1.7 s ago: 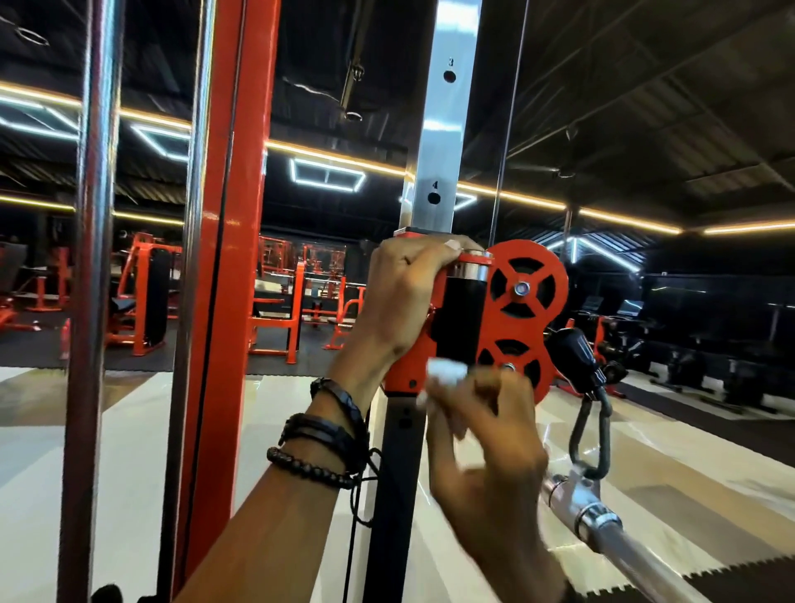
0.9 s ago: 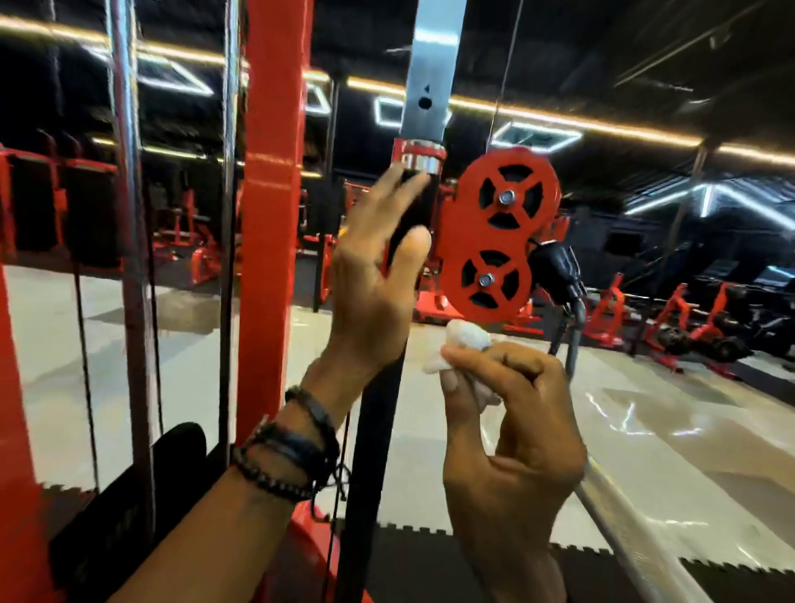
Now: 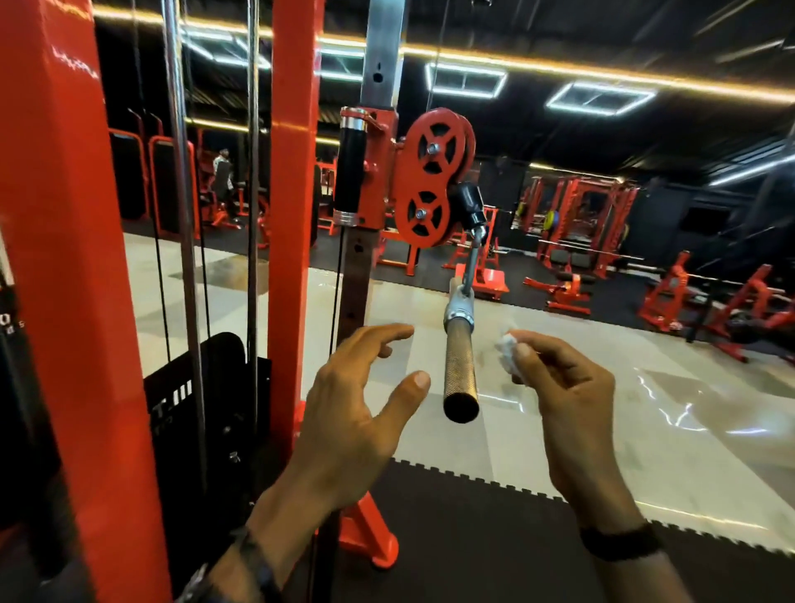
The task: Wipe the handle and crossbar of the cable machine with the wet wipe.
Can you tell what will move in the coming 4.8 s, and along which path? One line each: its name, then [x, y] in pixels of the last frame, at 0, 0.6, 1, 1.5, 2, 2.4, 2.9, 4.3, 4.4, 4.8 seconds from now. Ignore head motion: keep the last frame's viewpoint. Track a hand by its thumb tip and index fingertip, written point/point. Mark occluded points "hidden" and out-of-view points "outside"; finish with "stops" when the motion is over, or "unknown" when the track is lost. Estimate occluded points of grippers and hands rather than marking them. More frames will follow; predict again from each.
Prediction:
white wet wipe: [509, 353] [472, 323] [460, 324] [457, 320] [450, 345] [433, 369] [456, 321] [434, 394] [429, 397] [458, 323]
knurled steel straight bar: [460, 313] [460, 313] [463, 316] [464, 313] [473, 313] [481, 315] [486, 316] [485, 315] [485, 316] [475, 318]
left hand: [429, 381]/[420, 329] [454, 357]/[427, 327] [461, 346]/[442, 334] [454, 394]/[427, 378] [435, 430]/[419, 396] [446, 432]/[428, 399] [454, 423]/[436, 386] [439, 402]/[423, 392] [437, 421]/[421, 391] [429, 419]/[416, 387]
right hand: [518, 347]/[511, 335] [480, 320]/[477, 312] [466, 331]/[463, 318] [460, 331]/[461, 315] [446, 364]/[445, 351] [446, 372]/[443, 359] [459, 328]/[460, 316] [440, 411]/[434, 396] [438, 411]/[432, 395] [460, 330]/[460, 319]

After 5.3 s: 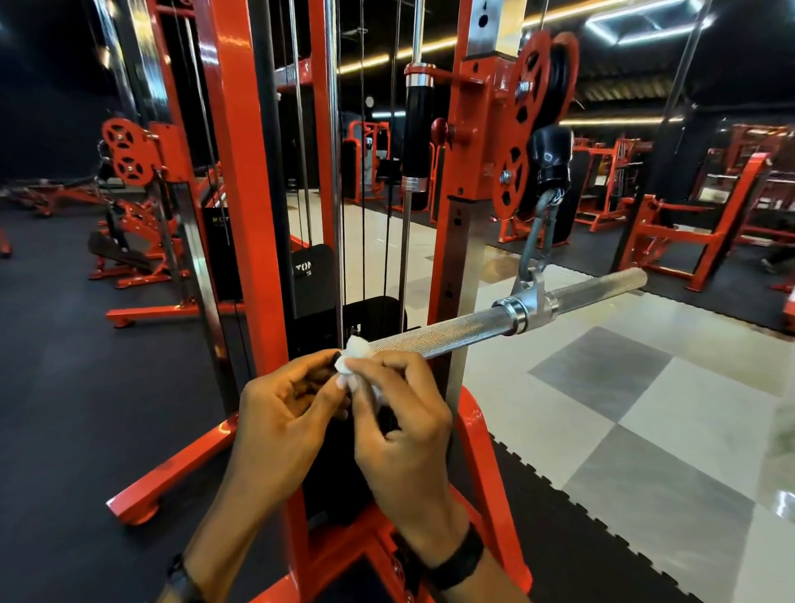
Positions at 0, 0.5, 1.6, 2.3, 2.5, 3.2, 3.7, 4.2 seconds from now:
white wet wipe: [355, 356] [495, 321] [370, 359] [474, 325] [365, 362] [471, 329] [473, 330] [381, 351]
left hand: [347, 384]/[350, 348] [364, 388]/[360, 347] [356, 384]/[365, 352] [365, 388]/[360, 343] [353, 386]/[358, 350] [374, 380]/[366, 343] [362, 388]/[354, 336] [353, 366]/[364, 359]
right hand: [359, 377]/[354, 357] [493, 327]/[495, 315] [373, 381]/[370, 363] [457, 340]/[458, 330] [365, 380]/[363, 362] [466, 338]/[468, 326] [488, 333]/[487, 318] [382, 373]/[382, 352]

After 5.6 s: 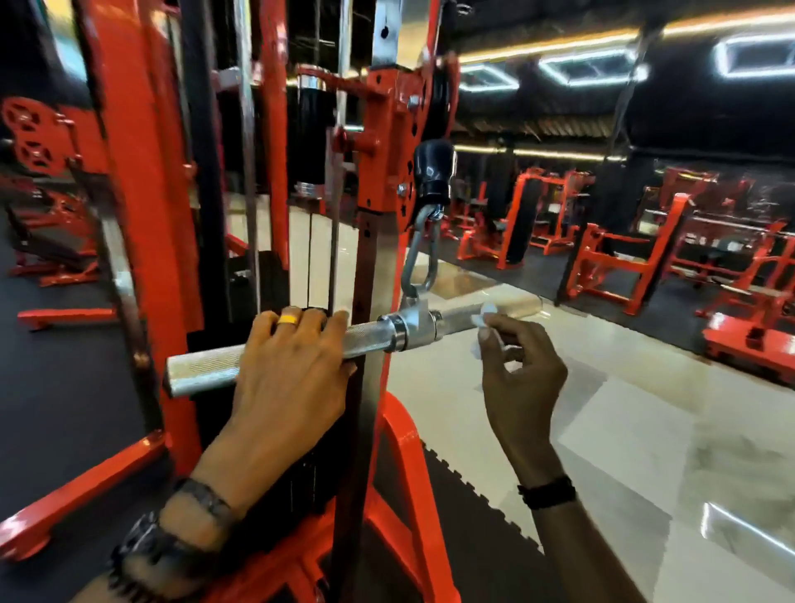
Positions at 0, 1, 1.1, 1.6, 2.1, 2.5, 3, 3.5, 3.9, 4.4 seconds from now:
white wet wipe: [486, 318] [551, 288] [524, 305] [540, 294] [545, 294] [452, 311] [452, 313] [472, 311] [514, 293] [489, 307]
left hand: [341, 379]/[332, 331] [373, 352]/[346, 346] [375, 354]/[349, 344] [374, 357]/[354, 328] [388, 345]/[364, 331] [395, 343]/[370, 325] [393, 340]/[382, 317] [378, 343]/[360, 327] [383, 333]/[357, 321] [380, 336]/[357, 325]
right hand: [486, 332]/[487, 320] [547, 294]/[544, 289] [501, 302]/[497, 294] [534, 290]/[532, 285] [539, 292]/[537, 287] [464, 317]/[457, 305] [450, 327]/[445, 313] [461, 312]/[457, 301] [509, 290]/[507, 287] [480, 299]/[478, 293]

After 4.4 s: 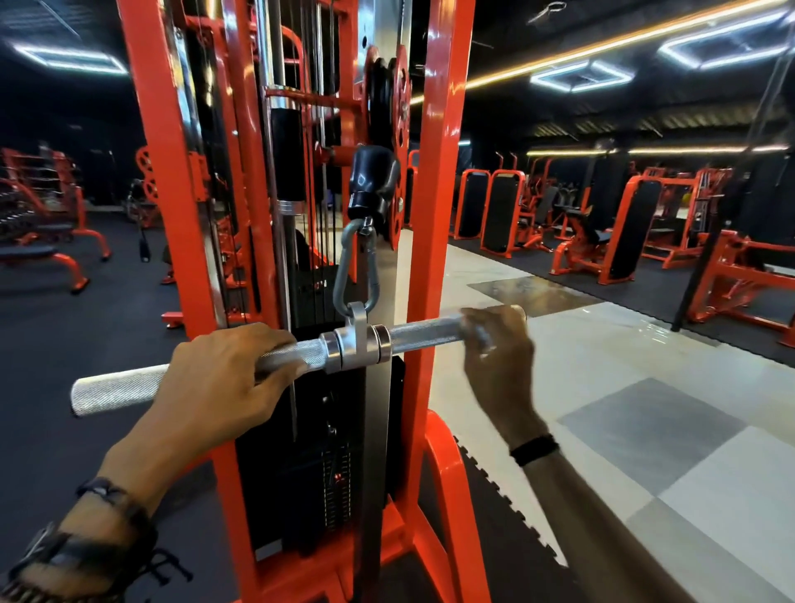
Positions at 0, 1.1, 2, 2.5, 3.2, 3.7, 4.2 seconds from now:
white wet wipe: [479, 332] [417, 329] [438, 332] [392, 345] [393, 341] [478, 313] [519, 305]
knurled steel straight bar: [356, 347] [358, 343] [343, 344] [334, 345] [343, 343] stops
left hand: [303, 360]/[299, 346] [312, 366]/[297, 347] [294, 373]/[273, 344] [281, 337]/[259, 360] [300, 365]/[281, 342] [318, 374]/[287, 343] [302, 366]/[292, 349]
right hand: [469, 321]/[467, 315] [412, 332]/[405, 324] [431, 331]/[426, 326] [389, 338]/[386, 330] [384, 340]/[381, 326] [458, 312]/[453, 309] [510, 299]/[507, 299]

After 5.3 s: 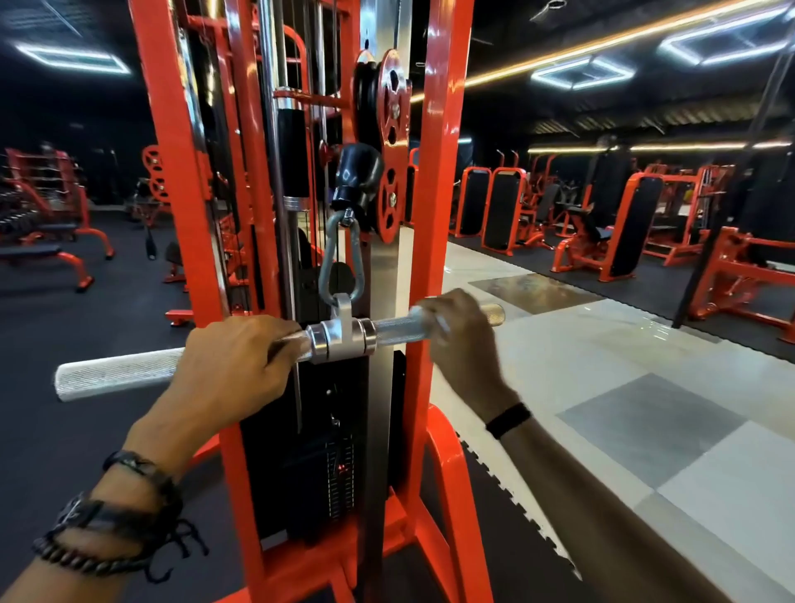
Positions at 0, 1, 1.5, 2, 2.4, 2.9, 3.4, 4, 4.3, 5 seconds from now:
white wet wipe: [427, 318] [432, 316] [585, 356] hidden hidden hidden hidden hidden hidden hidden
left hand: [306, 338]/[301, 339] [307, 365]/[309, 340] [384, 403]/[386, 391] unknown
right hand: [445, 315]/[439, 310] [426, 315]/[420, 310] [573, 348]/[572, 346] unknown

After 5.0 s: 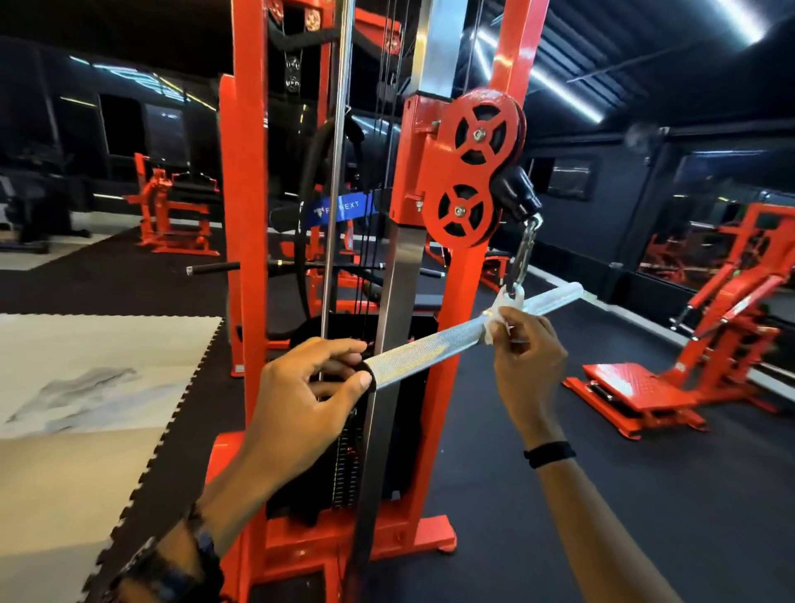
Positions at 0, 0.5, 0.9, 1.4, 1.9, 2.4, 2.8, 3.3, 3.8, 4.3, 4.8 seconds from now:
white wet wipe: [497, 317] [358, 368] [490, 324] [459, 336] [382, 366] [471, 332] [460, 334] [392, 367] [462, 330] [500, 324] [396, 357]
left hand: [363, 378]/[368, 349] [354, 385]/[364, 355] [379, 389]/[376, 359] [377, 373]/[370, 354] [375, 372]/[377, 354] [368, 348]/[384, 352] [377, 365]/[373, 344] [384, 346]/[379, 374] [379, 338]/[379, 387] [364, 337]/[374, 367] [358, 341]/[373, 354]
right hand: [496, 324]/[499, 312] [368, 381]/[363, 360] [495, 331]/[492, 318] [477, 341]/[477, 329] [380, 383]/[381, 359] [468, 341]/[464, 325] [474, 337]/[475, 323] [383, 383]/[393, 350] [450, 340]/[454, 344] [506, 322]/[508, 325] [409, 355]/[416, 359]

